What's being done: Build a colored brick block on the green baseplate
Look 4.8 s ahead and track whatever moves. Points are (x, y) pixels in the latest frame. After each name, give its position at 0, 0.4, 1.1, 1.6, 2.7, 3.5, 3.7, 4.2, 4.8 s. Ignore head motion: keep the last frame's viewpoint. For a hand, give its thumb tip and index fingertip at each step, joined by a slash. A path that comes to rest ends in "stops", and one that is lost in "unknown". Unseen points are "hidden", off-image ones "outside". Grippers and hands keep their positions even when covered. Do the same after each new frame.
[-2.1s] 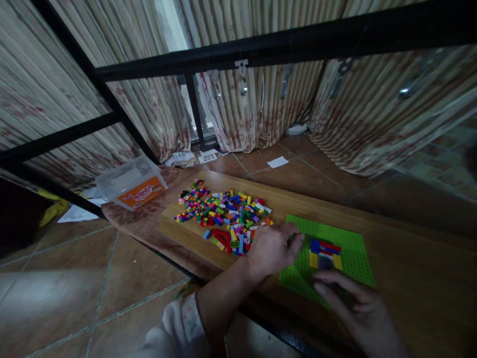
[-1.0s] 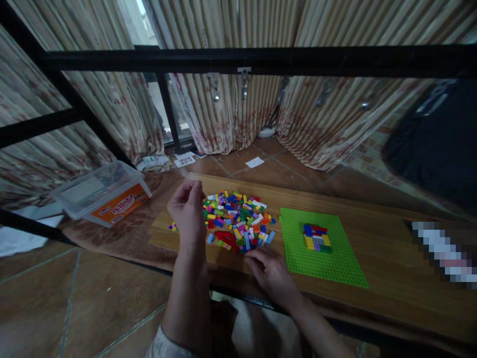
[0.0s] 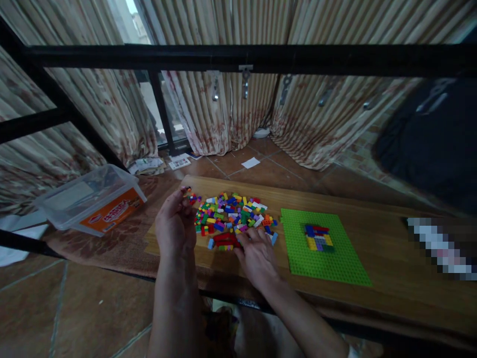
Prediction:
long red brick: hidden hidden (286, 240) (325, 227) stops
left hand: (186, 191)/(185, 194) (198, 191)/(197, 191) (250, 200)/(249, 201) (307, 240)/(310, 225) (317, 250)/(313, 230) (323, 249)/(315, 227) (320, 242)/(310, 223) (322, 245)/(312, 228) (309, 241)/(312, 223)
right hand: (238, 248)/(237, 242) (237, 240)/(236, 240) (297, 242)/(289, 244) (332, 230)/(325, 232) (327, 227)/(321, 226) (333, 222)/(324, 222) (338, 220)/(327, 222) (332, 226)/(323, 223) (326, 230)/(319, 228)

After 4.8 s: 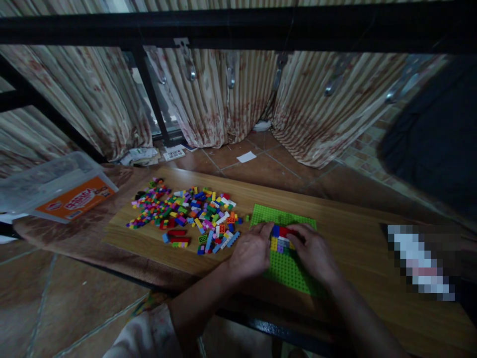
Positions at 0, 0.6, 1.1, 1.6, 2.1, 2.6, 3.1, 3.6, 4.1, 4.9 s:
left hand: (267, 243)/(275, 224) (259, 233)/(260, 238) (264, 235)/(258, 242) (233, 224)/(237, 227) (190, 193)/(192, 191) (201, 200)/(208, 187) (202, 199)/(208, 201) (204, 208)/(212, 206) (246, 221)/(250, 215) (280, 237)/(284, 232)
right hand: (289, 233)/(284, 230) (306, 226)/(301, 228) (303, 229)/(302, 232) (301, 232)/(300, 232) (302, 233)/(301, 233) (297, 234)/(296, 234) (295, 234)/(293, 235) (293, 233)/(291, 235) (293, 232)/(291, 234) (302, 228)/(296, 232)

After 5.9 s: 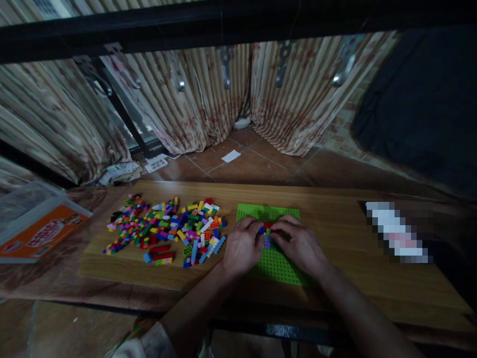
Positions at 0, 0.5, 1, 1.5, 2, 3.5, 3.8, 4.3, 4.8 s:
left hand: (262, 235)/(266, 226) (262, 236)/(266, 228) (262, 236)/(265, 227) (260, 235)/(265, 228) (261, 235)/(265, 228) (246, 228)/(252, 222) (187, 207)/(194, 204) (191, 231)/(199, 221) (196, 228)/(199, 223)
right hand: (274, 232)/(270, 233) (269, 233)/(265, 234) (269, 234)/(264, 232) (269, 232)/(264, 231) (269, 229)/(270, 233) (289, 211)/(284, 217) (291, 213)/(287, 217) (286, 217)/(285, 221) (286, 218)/(285, 221)

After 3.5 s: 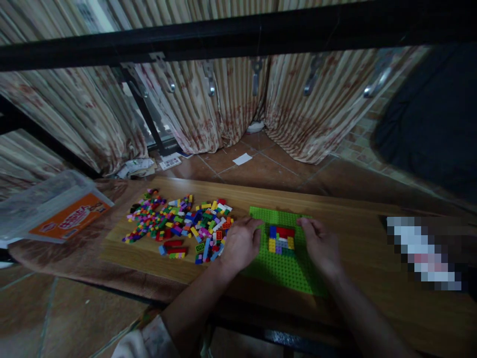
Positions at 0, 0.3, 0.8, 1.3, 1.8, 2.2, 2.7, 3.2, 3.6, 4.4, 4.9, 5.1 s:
small yellow brick: hidden hidden hidden hidden (243, 225) (265, 244) (270, 241) (271, 244) hidden hidden hidden hidden
small lime green brick: hidden hidden hidden hidden (246, 222) (271, 241) (272, 242) (273, 243) (274, 244) (275, 250) stops
left hand: (259, 231)/(265, 226) (202, 205)/(209, 203) (204, 228)/(212, 220) (209, 226)/(212, 222) (243, 228)/(244, 227) (267, 236)/(267, 238) (276, 250)/(277, 238) (275, 248)/(277, 239) (278, 252)/(281, 238) (285, 260)/(288, 243) stops
right hand: (304, 218)/(297, 223) (306, 221)/(301, 224) (300, 224)/(298, 228) (300, 225)/(298, 228) (275, 240)/(271, 227) (270, 245)/(264, 234) (275, 243)/(272, 234) (275, 240)/(274, 237) (274, 244)/(275, 238) (276, 249)/(274, 244) stops

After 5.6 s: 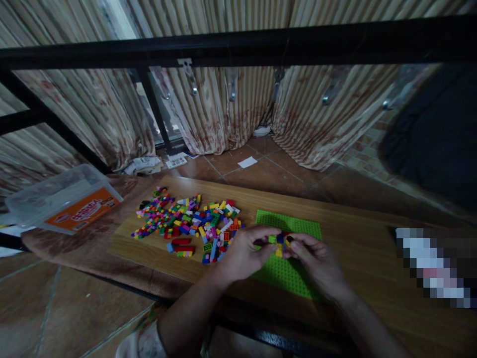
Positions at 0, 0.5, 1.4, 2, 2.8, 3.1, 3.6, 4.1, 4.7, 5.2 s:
small blue brick: hidden hidden hidden hidden hidden (192, 222) (213, 224) (214, 224) (216, 224) (210, 225)
left hand: (277, 247)/(282, 234) (220, 229)/(232, 222) (147, 215)/(155, 211) (161, 222)/(168, 221) (164, 221)/(168, 223) (175, 220)/(182, 218) (210, 226)/(217, 216) (207, 215)/(215, 220) (210, 215)/(219, 222) (206, 216)/(209, 227)
right hand: (290, 242)/(286, 241) (248, 239)/(247, 235) (203, 231)/(197, 233) (191, 226)/(191, 227) (192, 233)/(188, 229) (191, 219)/(191, 219) (214, 219)/(212, 218) (210, 214)/(208, 220) (221, 213)/(214, 222) (212, 214)/(209, 223)

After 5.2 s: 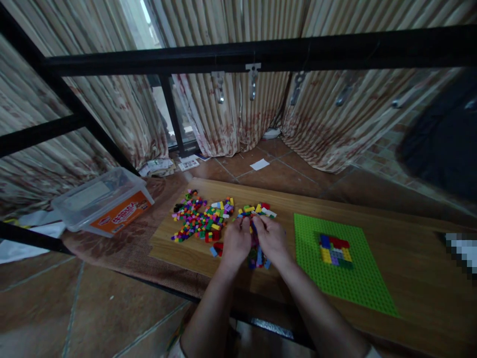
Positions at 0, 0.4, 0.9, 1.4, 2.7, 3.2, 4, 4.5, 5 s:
small black brick: hidden hidden hidden (338, 256) (327, 276) stops
left hand: (248, 219)/(251, 230) (238, 220)/(244, 227) (259, 212)/(271, 225) (327, 247)/(320, 252) (203, 226)/(206, 225) (177, 230)/(181, 224) (245, 235)/(247, 229) (239, 234)/(244, 228) (235, 230)/(235, 224)
right hand: (255, 216)/(249, 226) (257, 222)/(253, 226) (262, 233)/(255, 227) (340, 255)/(332, 248) (334, 277)/(322, 271) unknown

